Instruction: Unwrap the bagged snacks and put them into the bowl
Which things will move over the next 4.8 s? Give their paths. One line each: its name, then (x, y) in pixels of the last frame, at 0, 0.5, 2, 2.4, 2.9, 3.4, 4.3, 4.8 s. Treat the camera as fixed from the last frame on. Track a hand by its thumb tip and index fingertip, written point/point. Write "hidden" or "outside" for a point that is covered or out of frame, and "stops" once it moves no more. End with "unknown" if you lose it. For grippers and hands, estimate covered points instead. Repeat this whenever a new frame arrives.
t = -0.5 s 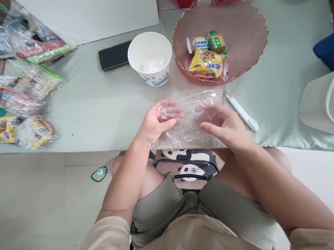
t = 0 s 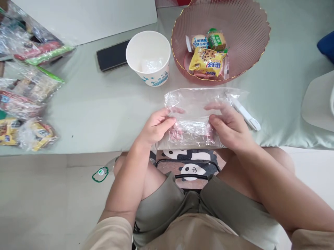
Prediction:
empty clear plastic bag: (194, 122) (194, 124) (201, 68) hidden hidden hidden hidden hidden
plastic-wrapped snack pack with green edge: (38, 83) (38, 83) (38, 83) (38, 83) (38, 83) (44, 96) (126, 101) (177, 107)
left hand: (178, 120)/(184, 114) (180, 128)/(178, 117) (140, 88)/(141, 111) (114, 101)/(114, 124) (27, 86)/(55, 101) (16, 119)/(19, 130) (101, 101)/(100, 89) (162, 99)/(170, 100)
right hand: (205, 117)/(201, 111) (211, 123)/(209, 120) (208, 67)/(207, 56) (157, 64)/(154, 59) (86, 108)/(76, 99) (41, 96)/(16, 99) (113, 124)/(105, 93) (181, 119)/(190, 123)

